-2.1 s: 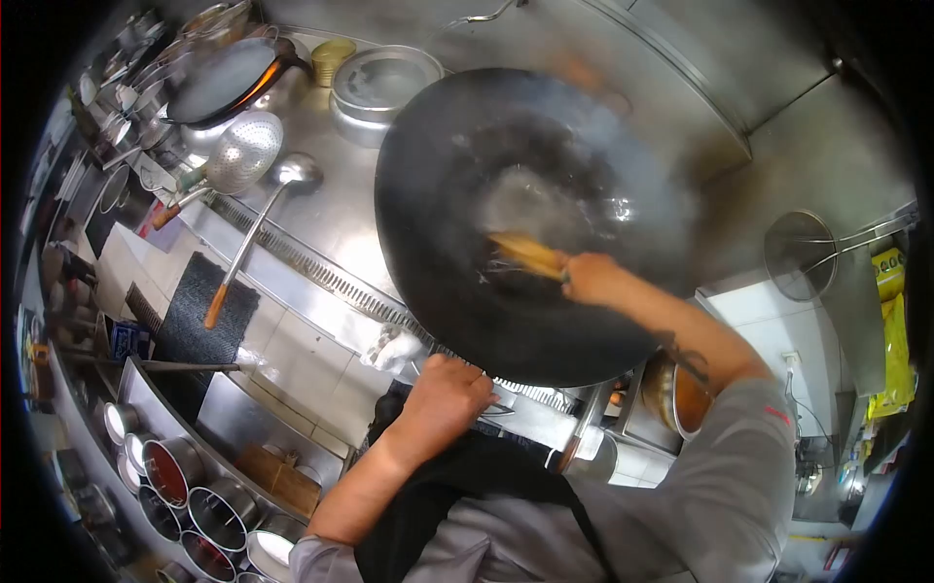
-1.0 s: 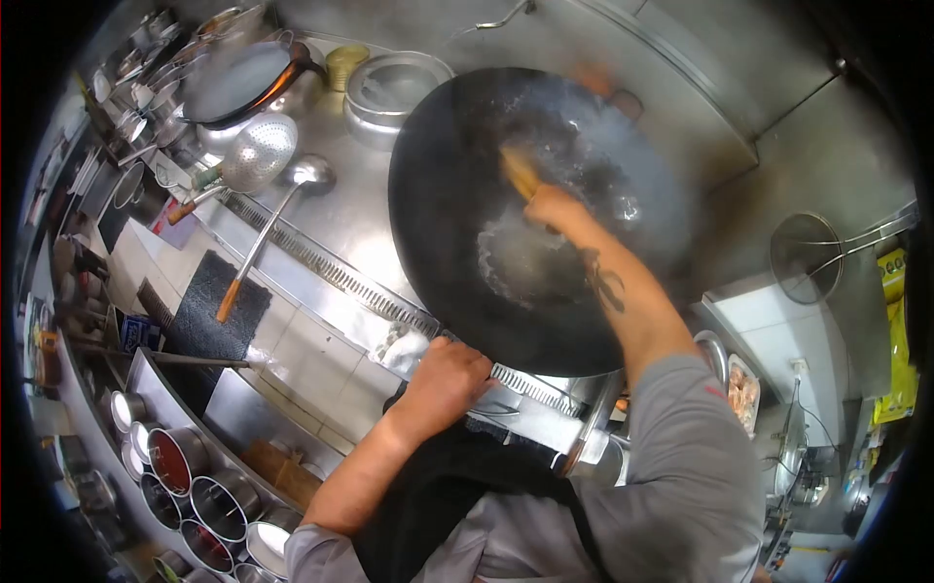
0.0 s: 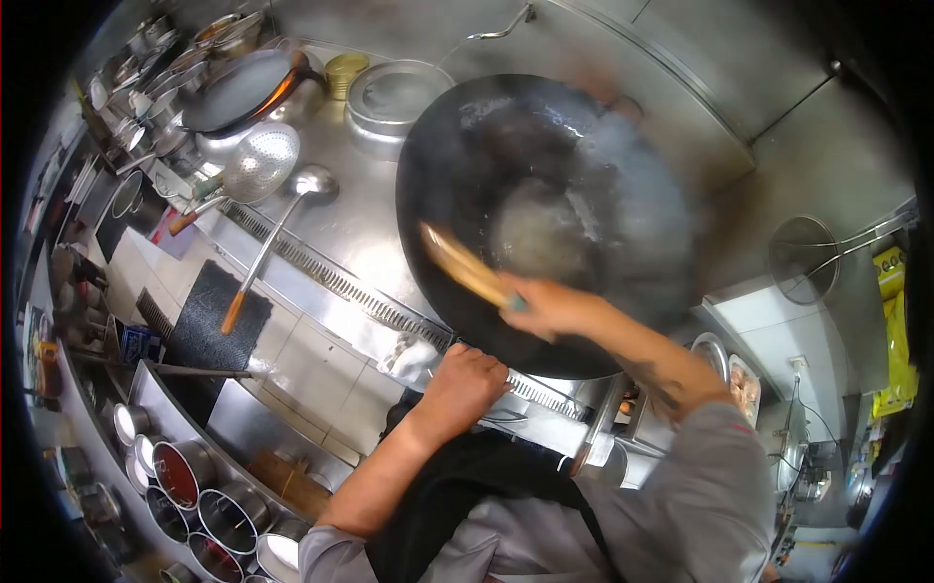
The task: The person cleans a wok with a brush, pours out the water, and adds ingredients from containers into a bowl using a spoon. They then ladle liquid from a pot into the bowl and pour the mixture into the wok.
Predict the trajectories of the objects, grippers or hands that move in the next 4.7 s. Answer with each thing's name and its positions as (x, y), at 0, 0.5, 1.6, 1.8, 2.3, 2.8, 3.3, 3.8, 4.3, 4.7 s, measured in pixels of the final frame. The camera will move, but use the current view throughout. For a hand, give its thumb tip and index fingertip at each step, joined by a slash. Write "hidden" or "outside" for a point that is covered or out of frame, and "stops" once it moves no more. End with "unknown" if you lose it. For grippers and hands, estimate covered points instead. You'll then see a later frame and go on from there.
bamboo wok brush: (471, 270) (600, 264) (580, 258) (589, 214) (594, 227) (542, 325) (624, 241) (535, 198) (579, 231) (581, 203)
right hand: (510, 318)/(497, 278) (626, 288)/(624, 267) (600, 283)/(591, 255) (604, 244)/(606, 235) (608, 240)/(614, 236) (574, 363)/(571, 346) (629, 282)/(635, 269) (541, 231)/(544, 227) (589, 258)/(590, 249) (588, 240)/(593, 235)

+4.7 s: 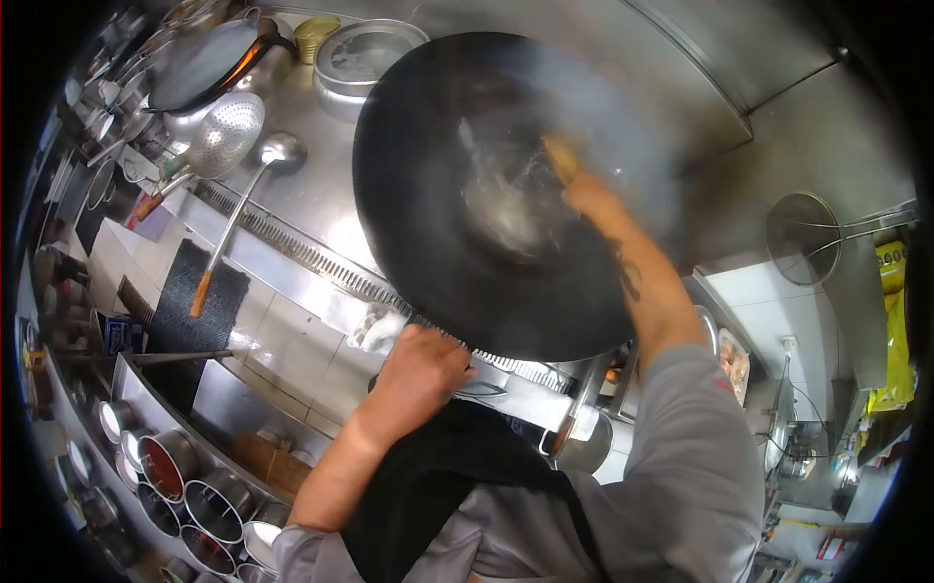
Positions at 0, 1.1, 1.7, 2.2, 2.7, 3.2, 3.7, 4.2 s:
large black wok: (517, 197) (524, 199) (524, 200) (533, 208) (515, 251) (600, 279) (639, 259) (659, 229)
bamboo wok brush: (565, 163) (608, 239) (513, 148) (642, 296) (646, 348) (657, 379) (655, 377) (666, 378)
left hand: (472, 373)/(460, 370) (470, 375)/(460, 367) (463, 362)/(454, 355) (401, 337)/(402, 323) (285, 228)/(290, 249) (495, 180)/(484, 224) (781, 118)/(777, 137) (864, 131)/(870, 142)
right hand: (572, 203)/(577, 198) (622, 265)/(627, 259) (516, 176)/(522, 173) (652, 329)/(658, 320) (641, 394)/(653, 377) (640, 415)/(644, 399) (635, 414)/(637, 398) (645, 409)/(645, 396)

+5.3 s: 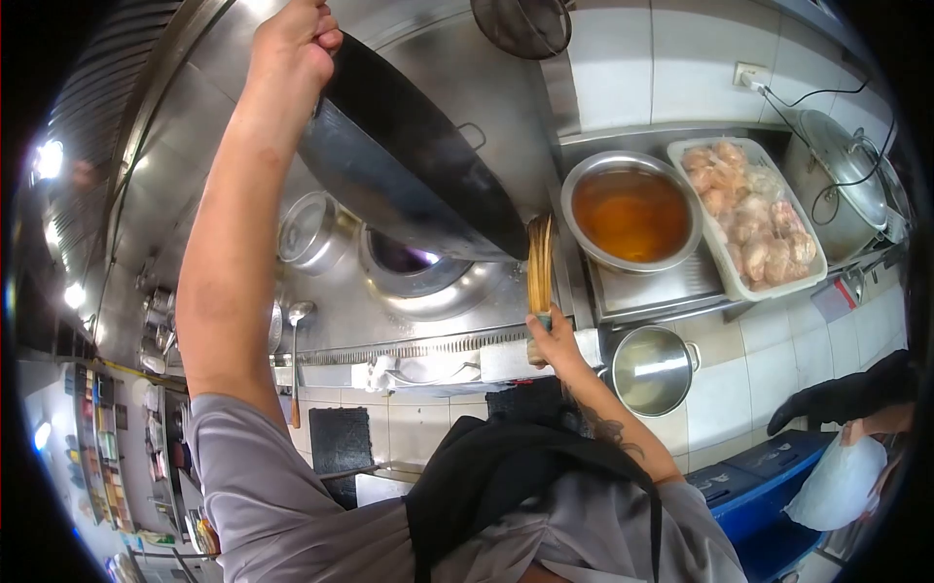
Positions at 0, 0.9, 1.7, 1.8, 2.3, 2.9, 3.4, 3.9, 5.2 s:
large black wok: (409, 157) (352, 226) (341, 236) (341, 236) (338, 244) (341, 246) (341, 247) (343, 238) (337, 248)
bamboo wok brush: (540, 284) (518, 265) (286, 63) (300, 44) (401, 91) (345, 277) (334, 234) (318, 261) (412, 209)
left hand: outside/(309, 6) (214, 201)/(214, 209) (315, 348)/(308, 349) (331, 342)/(316, 337) (348, 346)/(338, 354) (357, 349)/(345, 353) (357, 351)/(345, 355) (354, 341)/(346, 344) (347, 356)/(337, 353)
right hand: (531, 317)/(535, 310) (527, 316)/(533, 296) (278, 81)/(304, 62) (291, 59)/(313, 42) (400, 90)/(403, 97) (372, 281)/(369, 271) (353, 249)/(357, 240) (337, 275)/(338, 265) (434, 219)/(435, 211)

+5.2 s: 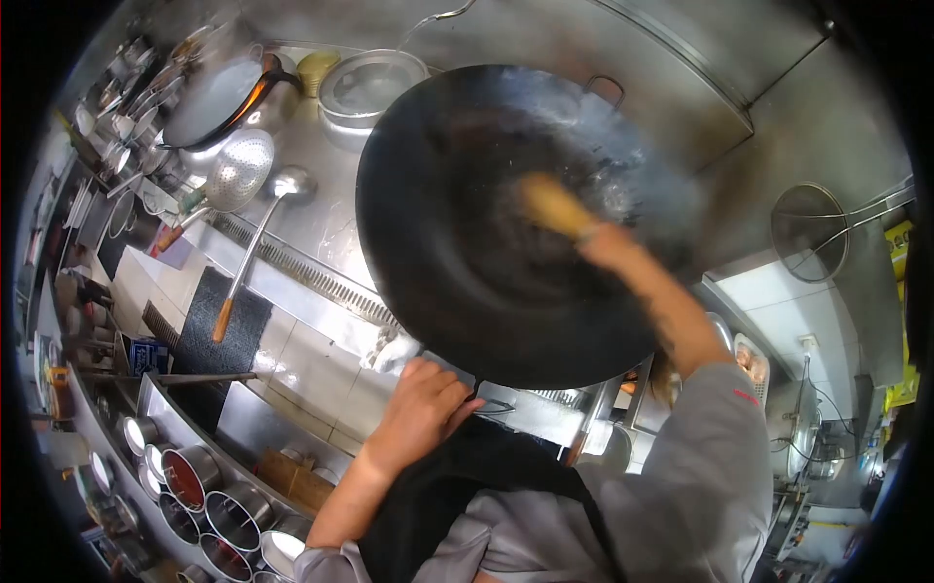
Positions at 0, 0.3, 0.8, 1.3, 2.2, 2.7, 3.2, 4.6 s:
bamboo wok brush: (562, 211) (625, 146) (711, 169) (512, 282) (735, 178) (682, 197) (691, 393) (566, 389)
left hand: (477, 407)/(466, 398) (478, 400)/(466, 394) (478, 398)/(468, 387) (483, 401)/(477, 391) (488, 404)/(479, 395) (489, 404)/(479, 396) (497, 418)/(488, 414) (516, 454)/(515, 423)
right hand: (581, 248)/(582, 236) (612, 166)/(618, 169) (697, 186)/(699, 195) (547, 317)/(541, 295) (722, 199)/(724, 201) (684, 226)/(690, 229) (665, 433)/(661, 423) (554, 510)/(558, 492)

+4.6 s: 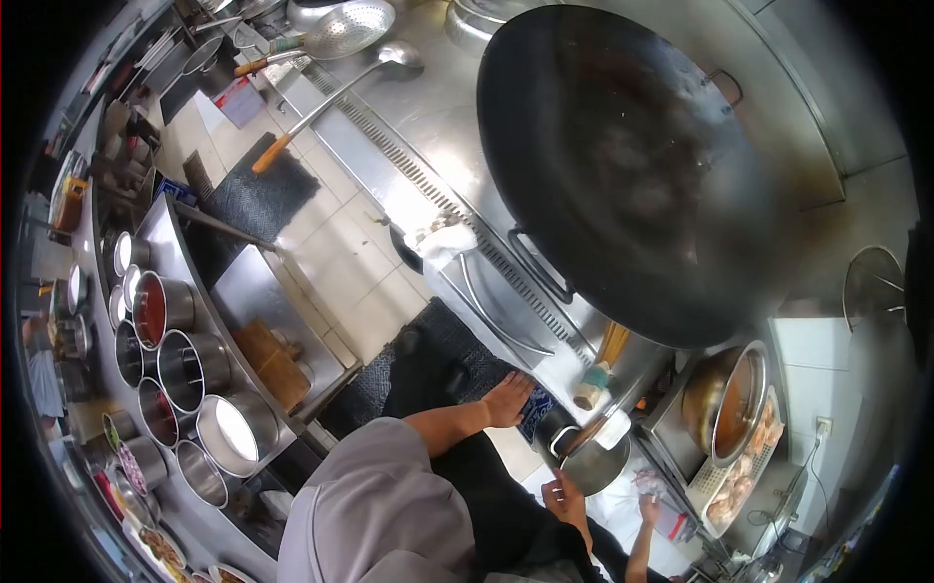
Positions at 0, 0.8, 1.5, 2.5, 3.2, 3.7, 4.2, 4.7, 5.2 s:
long steel ladle with wooden handle: (330, 102) (330, 102) (330, 102) (304, 80) (326, 40) (323, 66) (288, 64) (277, 53) (278, 46)
left hand: (520, 416)/(534, 381) (403, 399)/(404, 391) (303, 291)/(307, 302) (270, 148)/(266, 130) (270, 132)/(281, 113) (277, 136)/(289, 121) (237, 122)/(243, 124) (209, 50)/(216, 57) outside
right hand: (543, 490)/(554, 472) (487, 419)/(495, 397) (384, 251)/(386, 235) (278, 92)/(272, 99) (303, 61)/(300, 67) (294, 107)/(292, 115) (266, 99)/(271, 109) (259, 95)/(259, 103) (269, 115)/(282, 128)

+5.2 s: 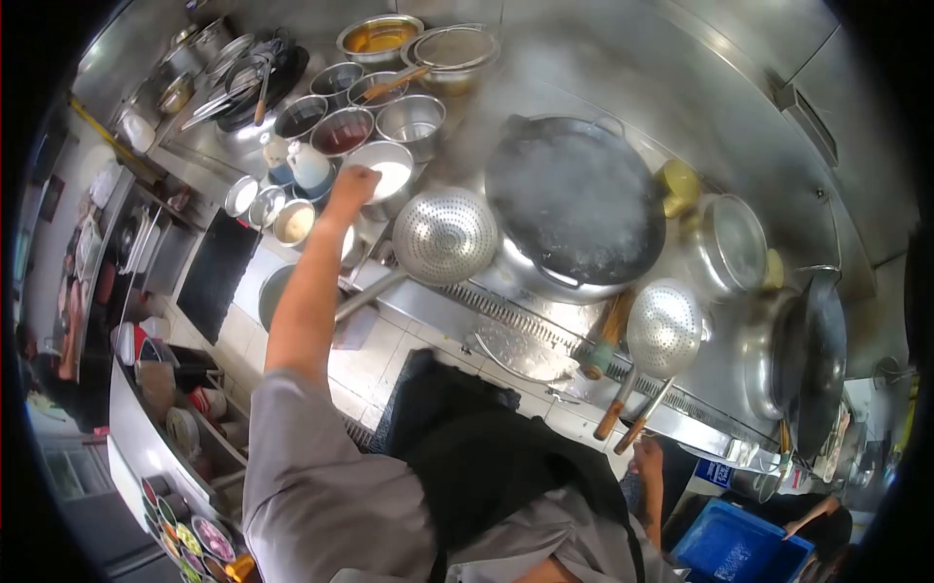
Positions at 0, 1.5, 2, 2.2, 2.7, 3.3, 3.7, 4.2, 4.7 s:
deep stainless steel bowl: (412, 125) (410, 109) (152, 279) (99, 325) (71, 346) (182, 315) (218, 264) (221, 252) (224, 246)
small metal spoon: hidden hidden hidden (254, 220) (254, 220) (252, 211) (261, 200) (262, 193) (267, 202)
left hand: (376, 173)/(375, 182) (364, 117)/(357, 117) (149, 310)/(145, 317) (107, 356)/(107, 361) (73, 372)/(71, 375) (174, 341)/(173, 346) (212, 285)/(206, 291) (215, 274)/(210, 280) (219, 269)/(214, 275)
right hand: (633, 443)/(640, 442) (572, 441)/(581, 423) (478, 383)/(478, 354) (372, 356)/(367, 326) (264, 258)/(248, 250) (247, 219)/(248, 218) (259, 181)/(265, 184) (257, 185)/(262, 186) (261, 192)/(267, 192)

